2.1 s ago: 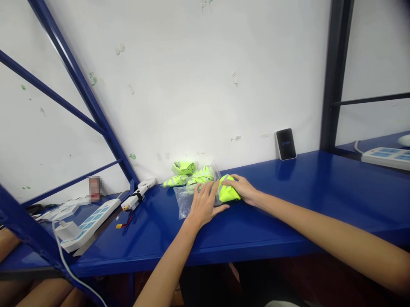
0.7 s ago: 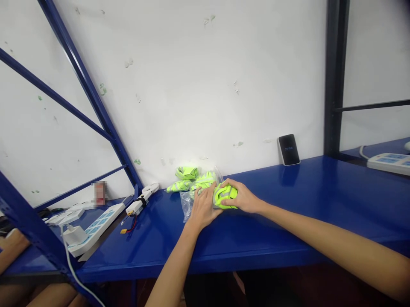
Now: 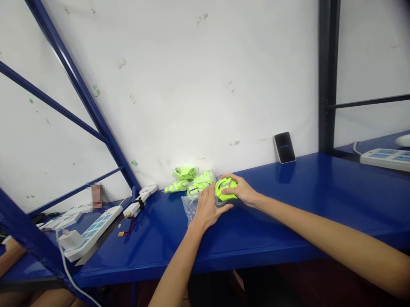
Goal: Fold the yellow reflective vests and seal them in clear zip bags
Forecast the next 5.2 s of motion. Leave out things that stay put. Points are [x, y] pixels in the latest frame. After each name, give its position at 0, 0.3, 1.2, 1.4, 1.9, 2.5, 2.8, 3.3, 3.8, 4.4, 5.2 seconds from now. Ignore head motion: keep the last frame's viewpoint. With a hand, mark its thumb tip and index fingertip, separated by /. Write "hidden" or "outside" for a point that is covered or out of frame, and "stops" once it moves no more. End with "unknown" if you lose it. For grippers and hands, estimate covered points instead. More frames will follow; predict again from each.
folded yellow reflective vest: [224, 190] [224, 191] [221, 197] [224, 197] [226, 198] [229, 203] [226, 199] [222, 204] [220, 203] [219, 204] [214, 209]
clear zip bag: [202, 206] [202, 208] [201, 207] [203, 205] [204, 199] [214, 207] [217, 204] [218, 205] [219, 203] [218, 204] [213, 208]
left hand: [230, 205]/[218, 183] [227, 202]/[219, 184] [230, 210]/[219, 189] [233, 210]/[224, 188] [229, 210]/[227, 186] [233, 214]/[232, 189] [237, 208]/[235, 186] [239, 213]/[237, 190] [219, 194]/[219, 180] [222, 197]/[219, 193] [217, 194]/[219, 198]
right hand: [223, 193]/[221, 180] [223, 189]/[222, 180] [223, 205]/[218, 192] [226, 205]/[221, 192] [235, 198]/[222, 179] [231, 201]/[227, 194] [228, 195]/[228, 191] [226, 201]/[221, 197] [223, 194]/[224, 195] [224, 194]/[226, 197] [217, 202]/[224, 201]

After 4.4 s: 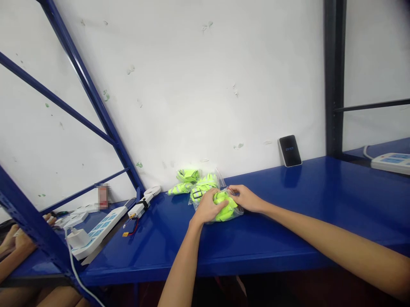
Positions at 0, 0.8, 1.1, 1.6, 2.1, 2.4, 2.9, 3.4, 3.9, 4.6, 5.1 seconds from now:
left hand: [226, 201]/[223, 196] [221, 197]/[222, 201] [221, 196]/[223, 201] [218, 191]/[221, 194] [221, 192]/[222, 192] [221, 192]/[222, 193] [222, 187]/[223, 192] stops
right hand: [227, 197]/[230, 200] [221, 205]/[228, 205] [222, 203]/[229, 205] [225, 202]/[230, 203] [224, 199]/[227, 198] [225, 199]/[225, 201] [226, 197]/[229, 197] [228, 194]/[229, 198] [228, 195]/[227, 200] [227, 193]/[225, 197] [230, 197]/[229, 199]

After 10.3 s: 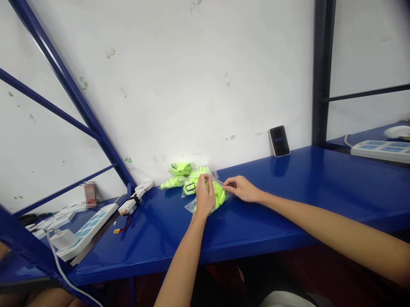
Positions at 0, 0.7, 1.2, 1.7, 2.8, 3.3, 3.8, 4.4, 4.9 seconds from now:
left hand: [210, 178]/[212, 179] [210, 178]/[212, 179] [212, 179]/[213, 180] [211, 178]/[212, 179] [211, 179]/[213, 180] [211, 181]/[212, 176] [218, 186]/[216, 172] [215, 186]/[215, 175] [214, 187]/[218, 185]
right hand: [223, 188]/[224, 191] [224, 189]/[223, 192] [223, 187]/[223, 190] [227, 192]/[227, 193] [225, 190]/[228, 194] [216, 183]/[219, 188] [221, 179]/[222, 184] [226, 180]/[229, 186] [221, 188]/[221, 191]

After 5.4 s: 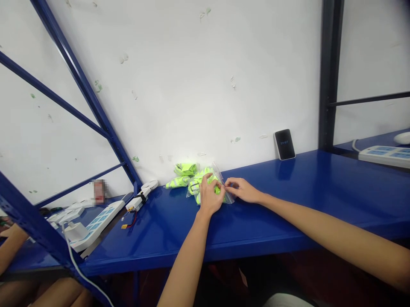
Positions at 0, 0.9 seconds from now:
left hand: [222, 187]/[221, 188] [216, 183]/[215, 179]
right hand: [226, 188]/[225, 191] [232, 182]/[229, 182]

